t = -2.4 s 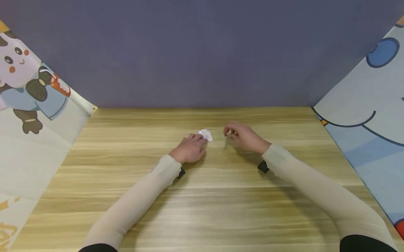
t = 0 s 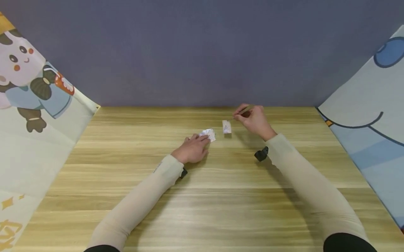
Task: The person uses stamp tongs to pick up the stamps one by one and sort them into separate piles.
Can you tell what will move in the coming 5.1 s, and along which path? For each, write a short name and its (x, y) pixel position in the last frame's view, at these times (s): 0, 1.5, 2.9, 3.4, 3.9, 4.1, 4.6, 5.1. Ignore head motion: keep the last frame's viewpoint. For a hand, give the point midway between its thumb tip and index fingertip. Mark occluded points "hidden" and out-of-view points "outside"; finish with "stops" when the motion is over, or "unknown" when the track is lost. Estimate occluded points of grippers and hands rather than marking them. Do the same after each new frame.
metal stamp tongs: (242, 112) (250, 112) (224, 122) (224, 121) (233, 111) (240, 108) (256, 104) (257, 105)
small pale postage stamp: (227, 127) (243, 132) stops
pinkish postage stamp: hidden hidden (211, 134) (210, 134) (211, 123) (211, 119) (216, 113) (219, 113)
right hand: (236, 116) (241, 117) (220, 126) (219, 124) (225, 114) (229, 110) (241, 105) (244, 107)

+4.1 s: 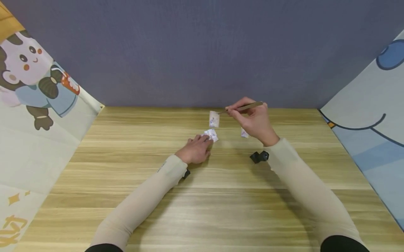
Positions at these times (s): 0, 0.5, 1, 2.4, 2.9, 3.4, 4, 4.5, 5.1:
metal stamp tongs: (242, 108) (258, 104) (259, 105) (261, 118) (250, 118) (227, 121) (227, 119) (235, 112) (256, 107)
pinkish postage stamp: (214, 119) (219, 113) (222, 113) (245, 133) stops
white printed postage stamp: hidden hidden hidden hidden hidden (213, 135) (213, 132) (217, 123) (220, 112)
right hand: (232, 110) (244, 105) (246, 107) (257, 122) (242, 123) (221, 125) (221, 123) (228, 115) (243, 107)

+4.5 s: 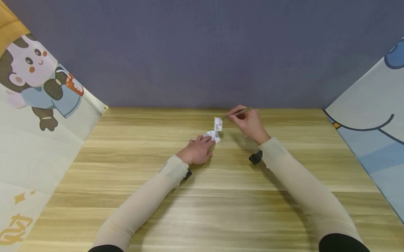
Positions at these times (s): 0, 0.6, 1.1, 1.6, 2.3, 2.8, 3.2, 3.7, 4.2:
metal stamp tongs: (237, 113) (257, 108) (260, 111) (253, 110) (216, 117) (200, 120) (187, 121) (182, 122) (181, 123)
white printed postage stamp: (218, 124) (221, 112) (221, 115) (217, 116) (193, 127) (184, 133) (175, 135) (172, 134) (171, 136)
right hand: (230, 115) (244, 108) (247, 110) (240, 112) (207, 120) (194, 123) (183, 124) (177, 124) (176, 125)

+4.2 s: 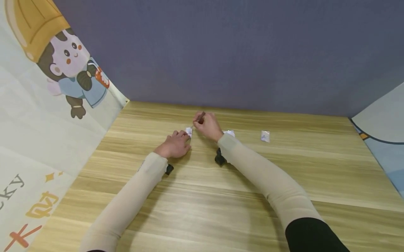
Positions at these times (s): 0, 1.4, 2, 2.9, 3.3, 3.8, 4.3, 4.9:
metal stamp tongs: (199, 120) (214, 113) (233, 117) (245, 121) (248, 121) (246, 122) (250, 119) (257, 116)
white printed postage stamp: hidden hidden hidden (231, 136) (231, 136) (231, 136) (234, 133) (238, 127)
left hand: (193, 141) (197, 137) (211, 140) (229, 146) (229, 146) unknown
right hand: (195, 121) (209, 116) (228, 120) (240, 126) (242, 125) (240, 126) (244, 123) (250, 118)

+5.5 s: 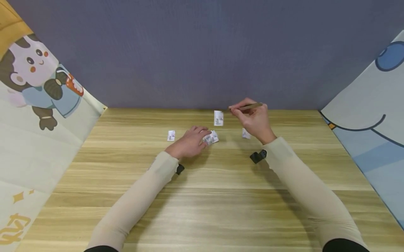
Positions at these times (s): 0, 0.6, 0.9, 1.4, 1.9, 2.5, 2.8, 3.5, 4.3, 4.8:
metal stamp tongs: (244, 108) (234, 102) (223, 104) (206, 110) (191, 116) (183, 119) (182, 119) (184, 117) (216, 111) (226, 115)
white printed postage stamp: (218, 118) (207, 113) (198, 116) (185, 123) (177, 130) (173, 134) stops
left hand: (211, 138) (202, 127) (194, 127) (178, 128) (169, 132) (173, 141) (175, 142) (175, 142) (190, 136) (206, 137)
right hand: (234, 109) (223, 105) (213, 106) (197, 113) (185, 119) (179, 121) (178, 122) (181, 120) (211, 115) (221, 120)

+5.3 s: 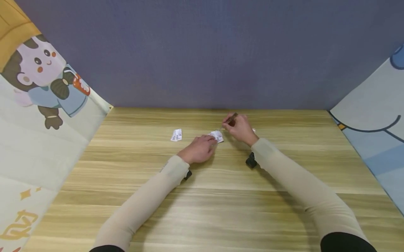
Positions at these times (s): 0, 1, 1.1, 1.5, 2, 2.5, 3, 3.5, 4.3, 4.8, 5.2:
metal stamp tongs: (230, 120) (231, 125) (231, 125) (229, 127) (234, 122) (243, 115) (230, 116) (213, 118) (190, 120) (188, 123) (192, 121)
white printed postage stamp: (218, 136) (218, 136) (218, 136) (218, 136) (219, 135) (220, 126) (208, 126) (195, 128) (180, 134) (177, 137) (177, 137)
right hand: (225, 125) (226, 130) (226, 130) (224, 131) (228, 125) (232, 117) (221, 118) (206, 120) (185, 122) (183, 126) (187, 124)

